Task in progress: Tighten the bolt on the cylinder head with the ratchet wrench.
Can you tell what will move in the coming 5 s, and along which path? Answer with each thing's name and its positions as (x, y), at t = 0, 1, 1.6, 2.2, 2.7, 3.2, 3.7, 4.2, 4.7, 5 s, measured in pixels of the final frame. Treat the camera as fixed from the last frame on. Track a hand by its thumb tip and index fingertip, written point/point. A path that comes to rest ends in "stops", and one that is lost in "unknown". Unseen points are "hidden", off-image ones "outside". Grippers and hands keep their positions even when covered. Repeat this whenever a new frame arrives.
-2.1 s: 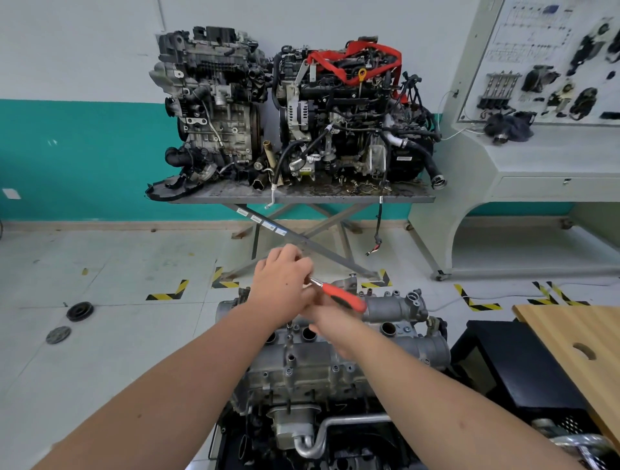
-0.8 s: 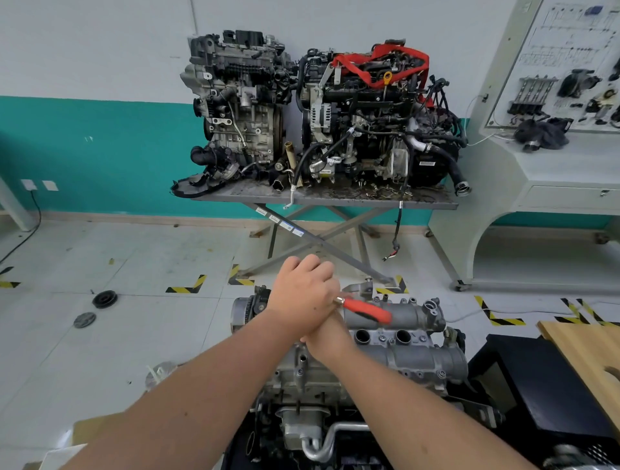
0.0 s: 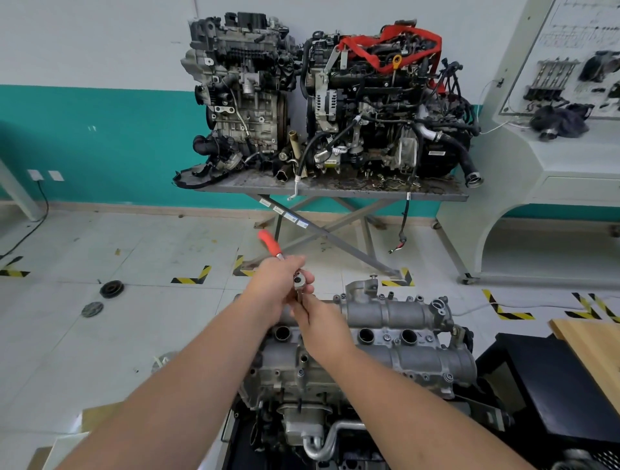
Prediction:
red-handled ratchet wrench: (278, 254) (267, 284) (349, 288) (265, 278) (332, 260) (281, 303) (290, 250) (298, 252) (303, 251) (349, 285)
left hand: (302, 260)/(305, 268) (298, 262)/(322, 271) (334, 285)/(318, 286) (290, 253)/(309, 259) (322, 272)/(312, 273) (300, 261)/(320, 264) (308, 264)/(307, 272) (312, 268)/(312, 272) (302, 266)/(304, 273) (330, 282)/(324, 285)
right hand: (294, 302)/(297, 309) (306, 301)/(305, 311) (315, 312)/(308, 317) (302, 294)/(302, 304) (298, 306)/(301, 318) (305, 303)/(300, 305) (294, 302)/(295, 301) (296, 303)/(299, 307) (293, 304)/(296, 311) (305, 310)/(307, 320)

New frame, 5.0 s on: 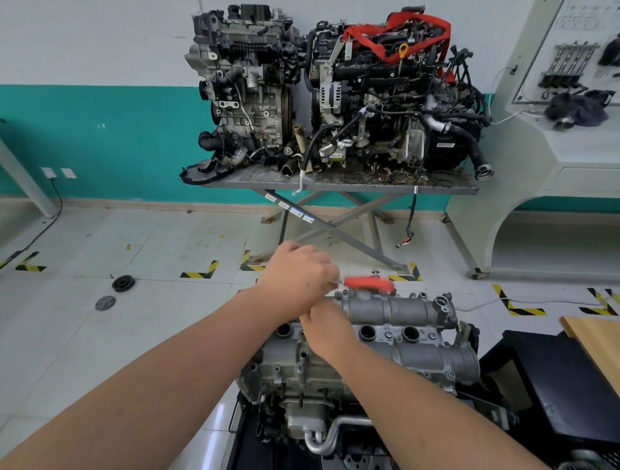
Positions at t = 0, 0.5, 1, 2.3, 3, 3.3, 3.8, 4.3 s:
red-handled ratchet wrench: (349, 282) (256, 267) (336, 264) (347, 283) (275, 249) (339, 263) (263, 271) (333, 254)
left hand: (330, 279)/(323, 282) (274, 243)/(294, 261) (323, 273)/(310, 275) (337, 271)/(320, 275) (299, 256)/(300, 260) (313, 268)/(317, 268) (297, 252)/(315, 262) (314, 262)/(316, 263)
right hand: (305, 306)/(307, 317) (296, 297)/(298, 305) (304, 307)/(302, 315) (309, 305)/(306, 318) (291, 298)/(295, 307) (301, 306)/(306, 322) (300, 298)/(302, 310) (299, 304)/(304, 320)

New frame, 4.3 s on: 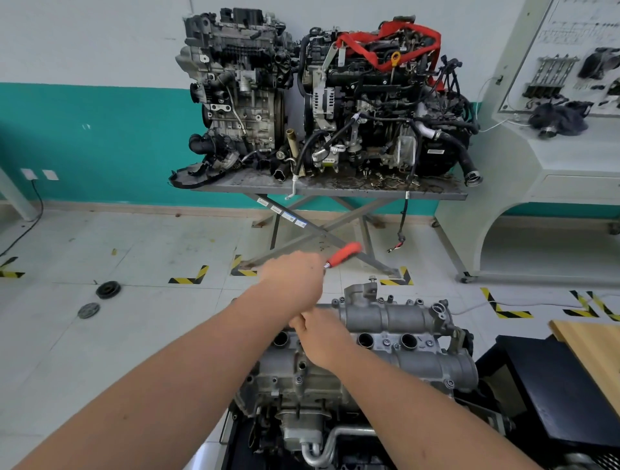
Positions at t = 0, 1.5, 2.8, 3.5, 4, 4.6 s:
red-handled ratchet wrench: (331, 262) (339, 316) (333, 325) (277, 259) (358, 312) (271, 285)
left hand: (313, 270)/(314, 271) (342, 293)/(320, 288) (342, 295)/(319, 301) (307, 259)/(312, 270) (348, 299)/(330, 302) (294, 269)/(317, 275)
right hand: (296, 313)/(301, 329) (310, 322)/(302, 322) (335, 306)/(313, 309) (294, 314)/(296, 324) (317, 324)/(308, 331) (304, 317)/(302, 330)

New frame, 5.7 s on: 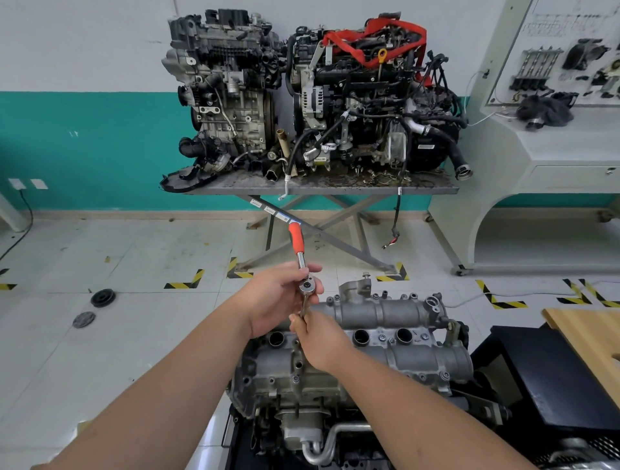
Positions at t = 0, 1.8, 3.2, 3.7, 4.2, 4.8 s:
red-handled ratchet wrench: (300, 254) (268, 297) (270, 263) (356, 309) (354, 300) (353, 290)
left hand: (305, 273)/(319, 273) (289, 261)/(314, 267) (295, 258)/(303, 267) (343, 295)/(330, 291) unknown
right hand: (291, 313)/(296, 328) (298, 316)/(297, 318) (294, 315)/(298, 328) (310, 320)/(304, 329) (300, 317)/(299, 320) (302, 328)/(303, 341)

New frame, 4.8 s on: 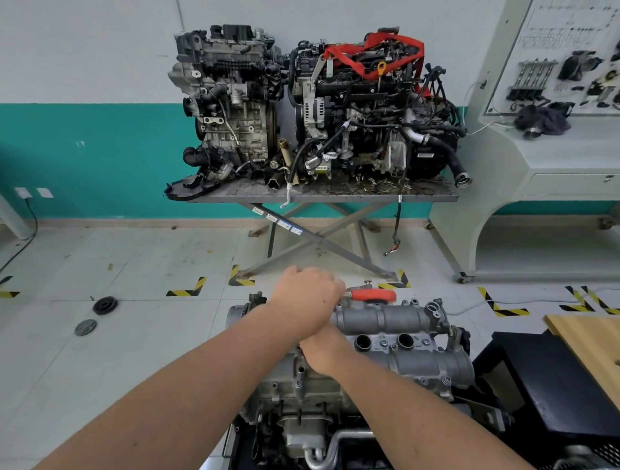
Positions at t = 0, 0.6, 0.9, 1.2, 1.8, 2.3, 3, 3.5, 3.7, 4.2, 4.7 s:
red-handled ratchet wrench: (355, 295) (276, 312) (290, 264) (349, 290) (346, 324) (342, 331) (348, 313) (369, 295) (378, 286) (370, 312) (463, 348)
chrome extension bar: (305, 312) (304, 315) (304, 316) hidden hidden hidden (301, 289) (306, 276) (299, 277) (363, 284) (472, 319)
left hand: (321, 291)/(329, 295) (295, 273)/(323, 277) (312, 272)/(313, 282) (331, 289)/(333, 295) (322, 305)/(324, 287) (318, 299)/(310, 327) (317, 287)/(320, 296) (296, 287)/(279, 311) (288, 288)/(272, 314) (357, 299)/(354, 319) (436, 335)/(437, 366)
right hand: (305, 333)/(306, 346) (303, 328)/(302, 332) (291, 327)/(301, 339) (295, 334)/(300, 347) (308, 334)/(305, 329) (321, 320)/(314, 323) (315, 272)/(304, 278) (340, 255)/(331, 255) (353, 242)/(346, 241) (355, 253)/(362, 254) (516, 271)/(473, 287)

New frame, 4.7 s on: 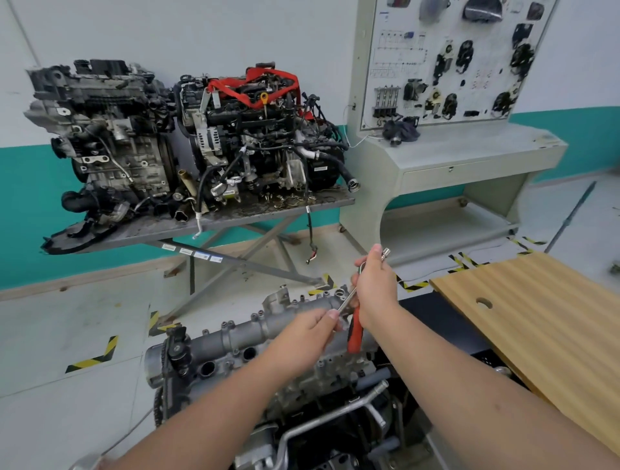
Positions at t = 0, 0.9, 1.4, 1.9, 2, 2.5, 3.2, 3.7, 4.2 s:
red-handled ratchet wrench: (357, 315) outside outside outside outside outside outside outside outside
chrome extension bar: (356, 289) outside outside outside outside outside outside stops
left hand: (333, 309)/(339, 334) (577, 341)/(574, 365) outside outside outside outside outside outside outside
right hand: (379, 245)/(355, 265) outside outside outside outside outside outside outside outside

